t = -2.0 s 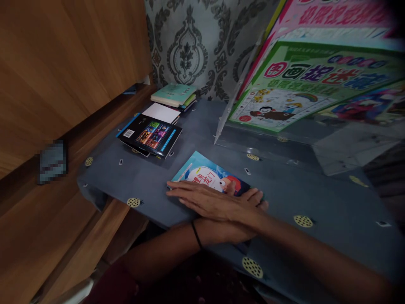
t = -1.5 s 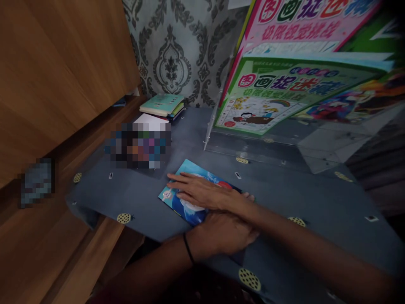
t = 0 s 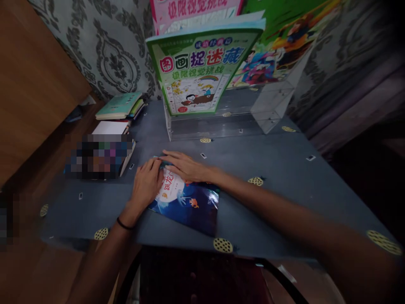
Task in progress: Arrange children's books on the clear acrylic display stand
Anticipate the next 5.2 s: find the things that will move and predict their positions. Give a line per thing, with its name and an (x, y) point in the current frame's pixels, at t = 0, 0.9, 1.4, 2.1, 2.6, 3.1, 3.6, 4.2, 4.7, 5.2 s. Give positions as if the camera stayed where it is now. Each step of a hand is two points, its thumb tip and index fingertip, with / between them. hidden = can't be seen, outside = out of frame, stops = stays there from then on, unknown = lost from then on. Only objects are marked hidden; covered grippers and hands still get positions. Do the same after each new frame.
blue children's book with carp cover: (180, 194) (181, 192) (180, 190) (185, 179) (192, 183) (175, 185) (180, 188) stops
left hand: (161, 169)/(163, 164) (162, 170)/(163, 164) (173, 218)/(178, 192) (161, 194)/(168, 189) (163, 186)/(166, 186) (161, 173)/(155, 173) (171, 173)/(170, 161) (181, 174)/(179, 170) (182, 174)/(184, 163) (188, 160)/(192, 154)
right hand: (166, 168)/(158, 160) (216, 175)/(203, 169) (223, 181)/(211, 179) (220, 190)/(210, 175) (219, 181)/(216, 182) (207, 143)/(211, 155) (189, 150)/(192, 154) (151, 168)/(148, 166) (192, 165)/(184, 156) (205, 182)/(190, 168)

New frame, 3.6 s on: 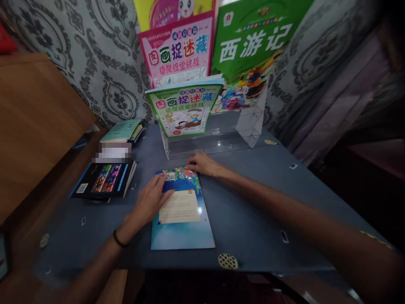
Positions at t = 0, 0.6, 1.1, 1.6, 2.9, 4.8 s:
blue children's book with carp cover: (180, 205) (182, 204) (181, 205) (180, 203) (181, 207) (193, 180)
left hand: (171, 190)/(170, 179) (180, 191)/(178, 187) (181, 190)/(182, 180) (186, 177)/(189, 170) (178, 185)/(182, 176) (156, 188)/(166, 179)
right hand: (186, 167)/(189, 171) (153, 186)/(150, 185) (190, 181)/(181, 173) (202, 196)/(188, 184) (195, 181)/(185, 174) (206, 167)/(191, 171)

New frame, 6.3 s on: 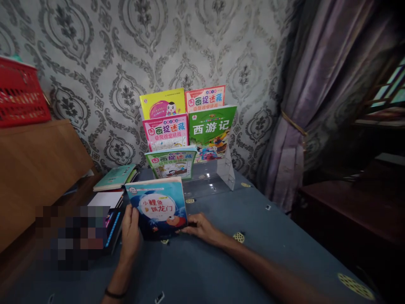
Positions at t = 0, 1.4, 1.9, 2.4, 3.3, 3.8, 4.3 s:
blue children's book with carp cover: (159, 209) (170, 147) (168, 151) (171, 155) (171, 160) stops
left hand: (135, 207)/(139, 202) (154, 147)/(153, 150) (151, 154)/(151, 157) (154, 157)/(152, 163) stops
right hand: (180, 232)/(176, 232) (186, 165)/(184, 163) (185, 168)/(189, 169) (188, 169)/(190, 167) (189, 167)/(192, 169) (188, 167)/(191, 162) (190, 167)/(190, 162)

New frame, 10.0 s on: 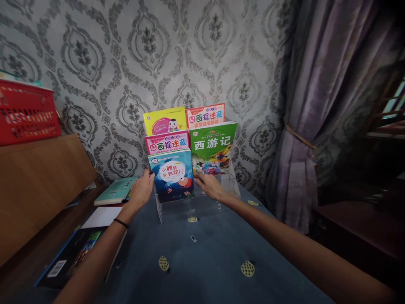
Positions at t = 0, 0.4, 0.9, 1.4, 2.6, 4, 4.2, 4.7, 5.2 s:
left hand: (152, 175)/(151, 177) (152, 189)/(151, 187) (155, 207)/(155, 205) (152, 178)/(150, 175) (153, 171)/(153, 176) (153, 174)/(153, 175) (153, 174)/(154, 175) (152, 173)/(154, 176) (152, 177)/(154, 179)

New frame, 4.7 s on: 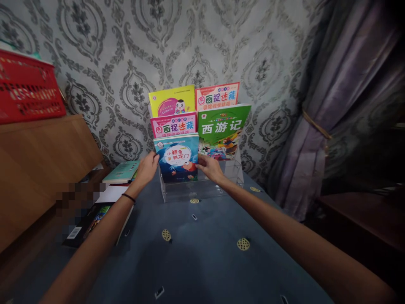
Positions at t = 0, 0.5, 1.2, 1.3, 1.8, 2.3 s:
black book with colorful pictures: (94, 222) (94, 222) (94, 222) (87, 230) (96, 231) (139, 258)
left hand: (156, 156)/(158, 159) (157, 160)/(158, 162) (140, 185)/(139, 183) (132, 206)/(127, 198) (105, 247)/(118, 222) (150, 283)/(165, 258)
right hand: (194, 165)/(192, 161) (195, 167)/(193, 162) (198, 170)/(196, 166) (200, 172)/(198, 169) (165, 239)/(160, 232) (169, 231)/(167, 231)

